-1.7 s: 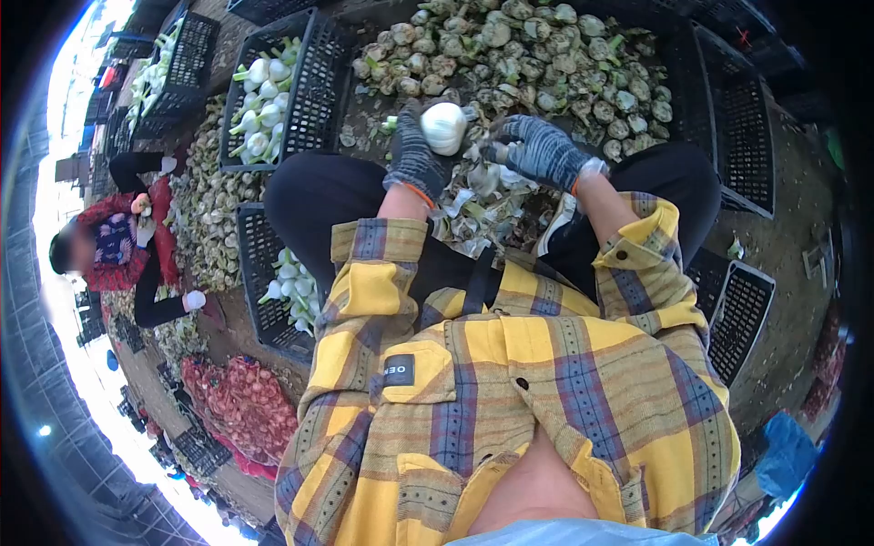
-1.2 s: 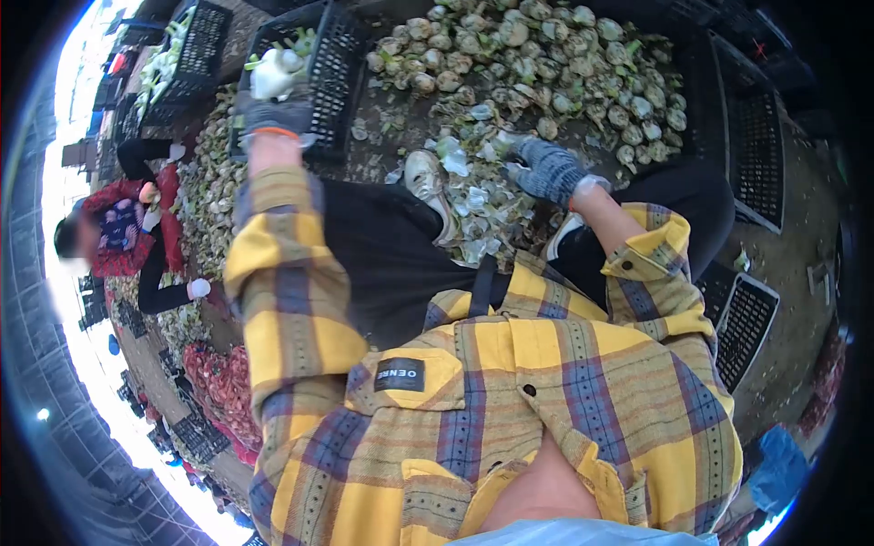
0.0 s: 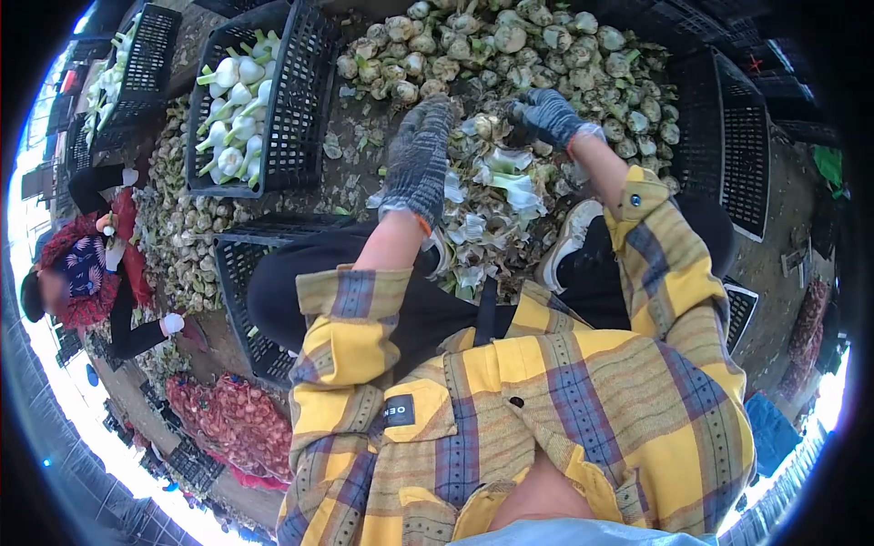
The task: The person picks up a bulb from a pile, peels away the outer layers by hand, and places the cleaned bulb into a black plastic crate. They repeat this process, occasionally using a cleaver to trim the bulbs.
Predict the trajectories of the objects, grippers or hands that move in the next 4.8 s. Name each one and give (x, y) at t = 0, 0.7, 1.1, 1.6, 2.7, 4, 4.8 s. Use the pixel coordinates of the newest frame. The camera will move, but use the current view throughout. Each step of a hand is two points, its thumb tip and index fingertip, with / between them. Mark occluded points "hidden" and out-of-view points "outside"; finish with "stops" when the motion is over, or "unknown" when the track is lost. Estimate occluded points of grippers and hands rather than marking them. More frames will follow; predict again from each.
garlic bulb with green stem: (516, 115) (491, 138) (480, 136) (488, 134) (485, 126) (492, 152) (480, 139)
left hand: (441, 106)/(443, 99) (474, 120)/(485, 101) (459, 112)/(477, 109) (480, 105)/(492, 111) (467, 105)/(476, 107) (487, 122)/(493, 114) (468, 97)/(472, 104)
right hand: (509, 108)/(512, 105) (509, 131)/(503, 139) (504, 137)/(501, 129) (513, 128)/(511, 120) (521, 124)/(511, 117) (505, 147)/(499, 149) (512, 125)/(494, 129)

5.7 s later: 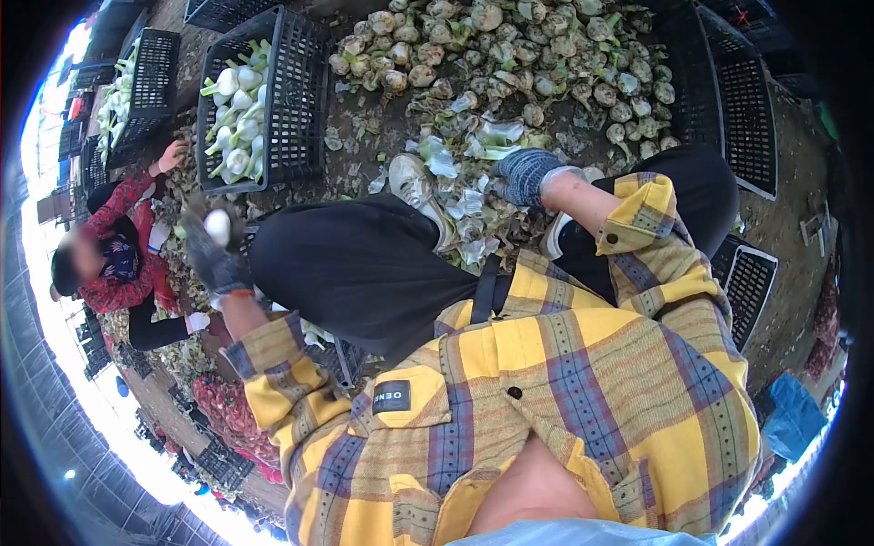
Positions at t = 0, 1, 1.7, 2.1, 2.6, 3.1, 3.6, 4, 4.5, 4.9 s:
garlic bulb with green stem: hidden hidden (464, 104) (455, 90) (470, 94) (466, 106) (486, 96) (484, 97) (481, 97) (450, 84)
left hand: (190, 213)/(201, 195) (292, 88)/(319, 79) (477, 100)/(455, 72) (425, 76)/(453, 80) (454, 79)/(450, 65) (432, 75)/(457, 83) (482, 83)/(470, 73) (477, 81)/(485, 80) (473, 76)/(485, 84) (425, 63)/(445, 65)
right hand: (497, 189)/(505, 178) (469, 108)/(461, 98) (484, 119)/(458, 60) (477, 89)/(480, 90) (489, 91)/(501, 74) (496, 108)/(496, 90) (516, 89)/(514, 84) (514, 89)/(503, 78) (521, 90)/(504, 88) (531, 79)/(516, 71)

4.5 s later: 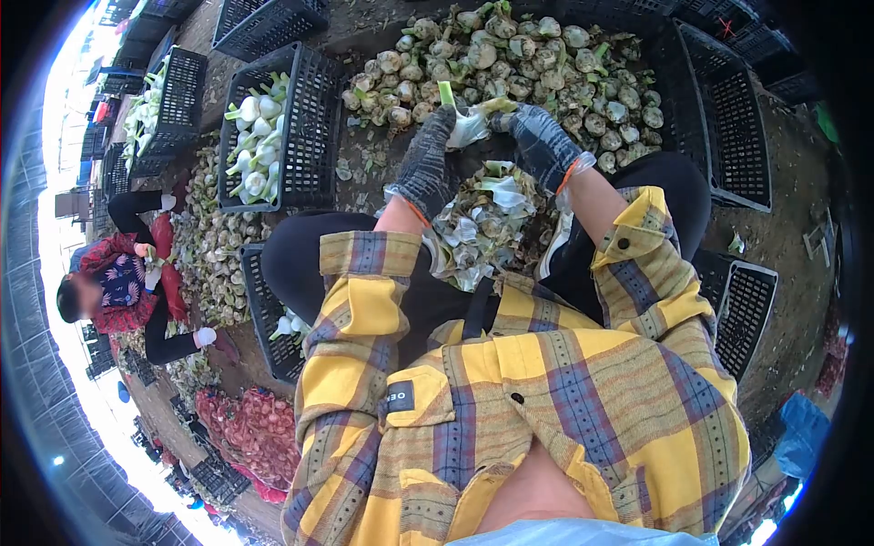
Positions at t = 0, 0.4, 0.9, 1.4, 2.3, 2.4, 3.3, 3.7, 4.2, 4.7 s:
garlic bulb with green stem: (460, 128) (436, 119) (428, 139) (434, 141) (457, 149) (456, 150) (456, 152) (451, 151) (435, 147) (440, 146)
left hand: (451, 111)/(465, 117) (414, 101)/(433, 102) (397, 99)/(424, 113) (414, 108)/(422, 103) (440, 114)/(446, 114) (444, 118)/(448, 113) (436, 111)/(445, 119) (424, 110)/(444, 132) (396, 108)/(429, 109) (402, 105)/(432, 115)
right hand: (495, 120)/(481, 120) (504, 111)/(491, 105) (475, 141)/(473, 133) (481, 118)/(487, 104) (481, 145)/(469, 142) (473, 151)/(466, 153) (464, 136)/(459, 151) (470, 136)/(461, 147) (480, 136)/(479, 139) (473, 144)/(477, 144)

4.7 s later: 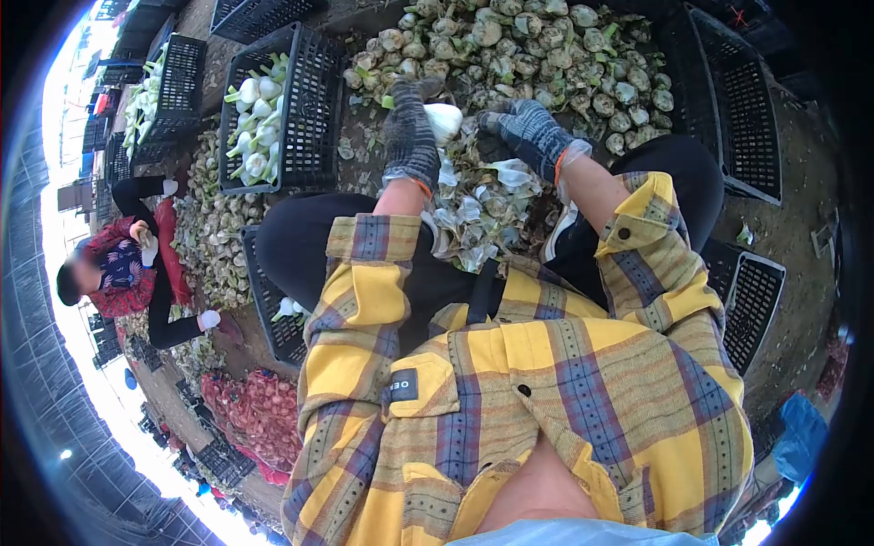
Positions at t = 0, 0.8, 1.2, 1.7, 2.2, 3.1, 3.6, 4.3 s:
garlic bulb with green stem: (441, 121) (437, 123) (437, 126) (439, 125) (438, 122) (436, 115) (221, 206) hidden
left hand: (401, 79)/(433, 90) (397, 97)/(436, 102) (402, 98)/(440, 104) (406, 97)/(444, 104) (414, 89)/(440, 96) (406, 88)/(430, 88) (248, 176)/(247, 156) (368, 61)/(371, 49)
right hand: (477, 120)/(482, 120) (450, 116)/(454, 114) (448, 117)/(451, 115) (446, 135)/(449, 124) (456, 122)/(451, 114) (487, 113)/(492, 111) (482, 163)/(489, 155) (501, 102)/(507, 111)

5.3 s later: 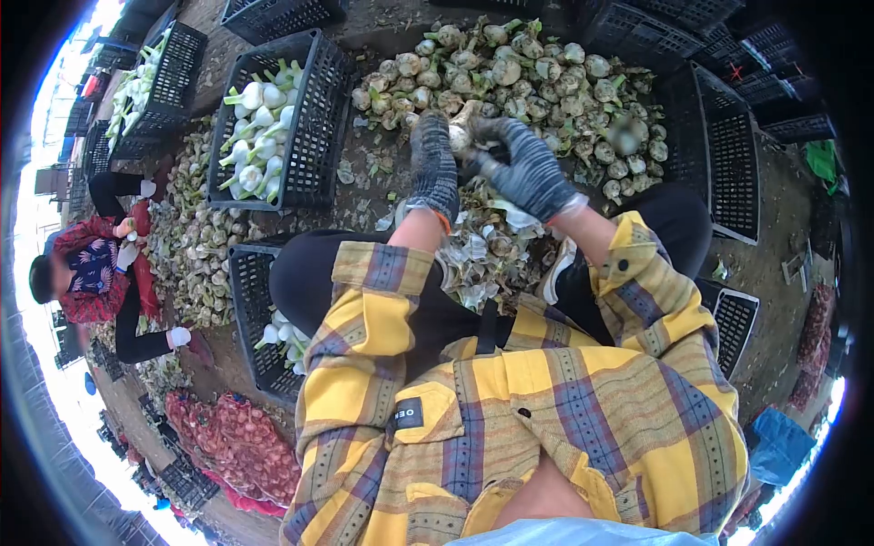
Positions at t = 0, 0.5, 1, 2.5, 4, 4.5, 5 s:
garlic bulb with green stem: (459, 138) (478, 151) (480, 155) (481, 154) (480, 142) (472, 145) (484, 149)
left hand: (429, 109)/(440, 109) (465, 130)/(463, 117) (469, 133)/(467, 121) (464, 135)/(466, 122) (509, 151)/(483, 126) (473, 127)/(481, 129) (475, 136)/(492, 145)
right hand: (474, 158)/(480, 131) (486, 132)/(492, 151) (493, 136)/(491, 151) (502, 138)/(489, 149) (510, 151)/(511, 146) (512, 141)/(509, 139) (515, 149)/(505, 145)

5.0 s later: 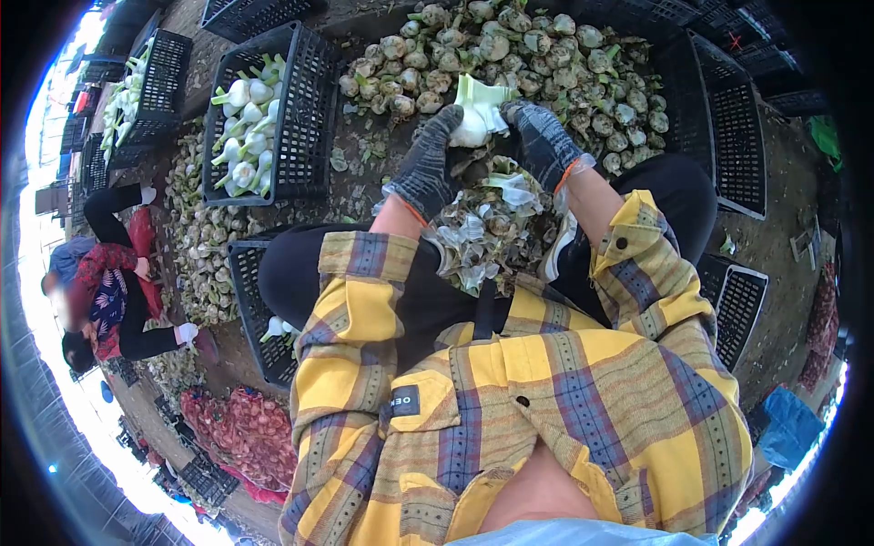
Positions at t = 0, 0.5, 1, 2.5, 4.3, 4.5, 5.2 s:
garlic bulb with green stem: (468, 127) (462, 132) (458, 125) (479, 133) (212, 159) hidden hidden
left hand: (455, 114)/(475, 122) (453, 116)/(449, 119) (452, 104)/(456, 108) (467, 98)/(470, 99) (218, 153)/(214, 149) (238, 117)/(275, 107) (435, 100)/(449, 101)
right hand: (502, 125)/(491, 122) (486, 130)/(490, 110) (506, 127)/(499, 116) (505, 130)/(505, 128) (486, 191)/(487, 185) (498, 188)/(508, 184) (530, 145)/(540, 131)

